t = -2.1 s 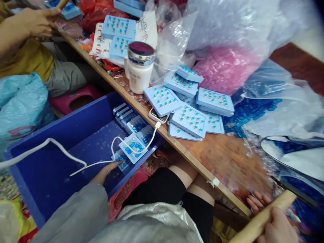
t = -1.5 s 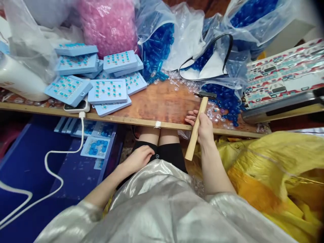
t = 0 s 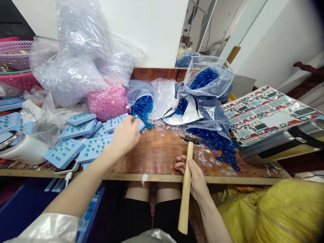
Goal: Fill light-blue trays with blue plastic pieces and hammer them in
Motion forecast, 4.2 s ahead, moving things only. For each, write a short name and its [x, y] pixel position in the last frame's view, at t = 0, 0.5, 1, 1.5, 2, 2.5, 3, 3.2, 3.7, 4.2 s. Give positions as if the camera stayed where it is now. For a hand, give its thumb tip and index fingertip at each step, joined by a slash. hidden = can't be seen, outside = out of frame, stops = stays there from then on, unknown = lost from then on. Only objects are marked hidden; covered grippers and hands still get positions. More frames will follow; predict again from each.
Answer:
wooden-handled hammer: [187, 177] [188, 179] [190, 181] [187, 179] [172, 158] [174, 160] [180, 163] [179, 164] [183, 162] [187, 165]
light-blue tray with teal pegs: [135, 126] [148, 146] [164, 159] stops
left hand: [140, 133]/[140, 123] [157, 152]/[157, 141] [164, 136]/[167, 136] [156, 148]/[156, 146] [157, 149]/[155, 148] [145, 134]/[149, 134] [161, 147]/[162, 146] [162, 149]/[162, 147] [159, 143]/[161, 138] [154, 133]/[160, 131]
right hand: [189, 160]/[182, 157] [191, 163]/[184, 159] [193, 163]/[185, 160] [190, 162]/[183, 159] [172, 168]/[167, 160] [174, 168]/[170, 160] [180, 170]/[175, 163] [180, 172]/[175, 165] [182, 168]/[177, 161] [187, 173]/[182, 170]

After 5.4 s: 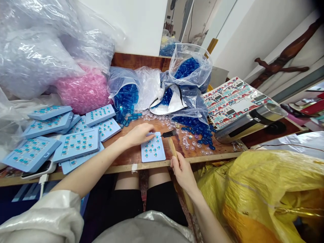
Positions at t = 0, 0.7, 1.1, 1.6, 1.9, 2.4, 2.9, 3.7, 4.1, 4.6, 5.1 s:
wooden-handled hammer: [174, 151] [173, 148] [174, 152] [175, 153] [175, 154] [174, 148] [175, 149] [176, 152] [170, 152] [176, 151] [180, 155]
left hand: [153, 134]/[153, 132] [153, 136]/[153, 130] [145, 117]/[147, 118] [159, 139]/[160, 137] [157, 137]/[158, 135] [157, 138]/[157, 137] unknown
right hand: [173, 158]/[170, 158] [173, 154]/[168, 148] [176, 158]/[171, 156] [176, 160]/[171, 158] [176, 161]/[171, 157] [173, 155]/[168, 149] [175, 156]/[171, 158] [175, 157]/[171, 158] [173, 159]/[169, 153] [177, 159]/[172, 153] [180, 162]/[175, 160]

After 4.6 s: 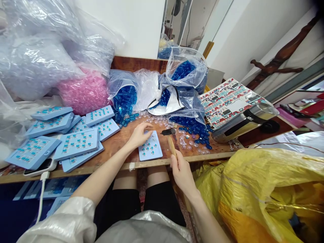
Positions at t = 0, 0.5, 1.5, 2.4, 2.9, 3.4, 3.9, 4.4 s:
wooden-handled hammer: [173, 149] [176, 153] [165, 154] [172, 154] [162, 155] [171, 154] [178, 155] [173, 158]
left hand: [151, 132]/[154, 129] [150, 132]/[151, 130] [150, 146]/[150, 143] [150, 147]/[150, 143] [151, 146]/[148, 143] [150, 137]/[151, 131] [152, 142]/[155, 143] [149, 142]/[147, 143]
right hand: [173, 156]/[169, 152] [176, 160]/[172, 159] [167, 162]/[162, 155] [172, 161]/[167, 152] [166, 163]/[162, 156] [171, 161]/[167, 153] [178, 163]/[175, 156] [174, 165]/[170, 159]

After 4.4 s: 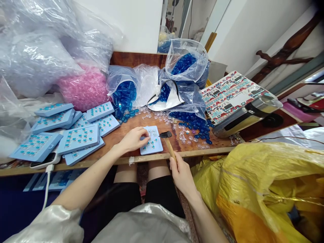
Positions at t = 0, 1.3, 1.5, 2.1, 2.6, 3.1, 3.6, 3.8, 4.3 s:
wooden-handled hammer: [172, 153] [175, 150] [175, 151] [170, 151] [172, 147] [178, 151] [169, 152] [161, 152] [163, 153]
left hand: [148, 137]/[147, 138] [139, 123]/[141, 121] [140, 123]/[142, 121] [148, 140]/[152, 132] [149, 122]/[154, 119] [149, 124]/[150, 121] [146, 144]/[145, 142] [144, 142]/[143, 142] [146, 142]/[148, 141]
right hand: [172, 158]/[168, 153] [176, 157]/[172, 156] [176, 158]/[173, 156] [170, 157]/[166, 151] [172, 154]/[168, 151] [177, 158]/[173, 156] [169, 161]/[165, 155] [163, 161]/[158, 154] [164, 161]/[160, 155]

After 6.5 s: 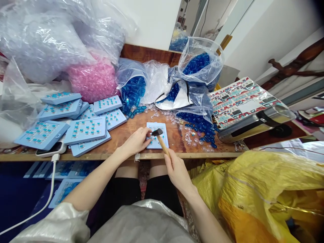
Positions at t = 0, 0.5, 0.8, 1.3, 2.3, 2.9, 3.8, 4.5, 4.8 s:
wooden-handled hammer: [165, 148] [180, 152] [181, 153] [180, 156] [184, 152] [182, 152] [177, 151] [179, 149] [185, 152]
left hand: [150, 140]/[151, 135] [159, 115]/[161, 118] [157, 130]/[159, 125] [158, 139]/[158, 137] [147, 112]/[151, 114] [156, 132]/[156, 126] [158, 140]/[160, 137] [157, 137]/[161, 125] [166, 121]/[170, 121]
right hand: [168, 157]/[164, 150] [180, 159]/[176, 154] [181, 160]/[176, 157] [180, 164]/[175, 158] [185, 159]/[180, 158] [182, 159]/[177, 157] [177, 158]/[173, 153] [180, 158]/[175, 151] [185, 160]/[179, 160]

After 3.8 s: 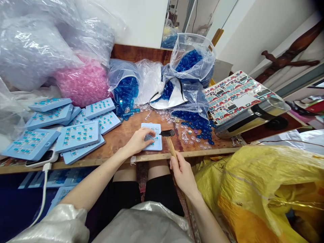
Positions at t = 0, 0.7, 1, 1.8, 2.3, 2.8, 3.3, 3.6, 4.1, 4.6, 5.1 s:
wooden-handled hammer: [173, 151] [174, 149] [181, 151] [183, 155] [170, 157] [164, 158] [157, 154] [171, 150] [180, 150] [175, 152] [171, 151]
translucent blue oblong piece: hidden hidden hidden hidden hidden hidden hidden hidden [137, 109] [148, 130] [150, 130]
left hand: [153, 140]/[155, 137] [151, 138]/[155, 125] [161, 120]/[164, 120] [146, 134]/[147, 132] [142, 146]/[145, 145] [141, 145]/[143, 143] [141, 145]/[142, 144] [139, 135]/[142, 132] [135, 112]/[137, 110] [147, 131]/[146, 130] [147, 131]/[149, 128]
right hand: [173, 157]/[169, 152] [175, 157]/[170, 151] [180, 159]/[175, 159] [182, 162]/[178, 162] [170, 164]/[166, 158] [165, 166]/[162, 159] [161, 163]/[156, 156] [170, 158]/[166, 155] [180, 157]/[176, 156] [175, 159]/[171, 156] [171, 158]/[168, 155]

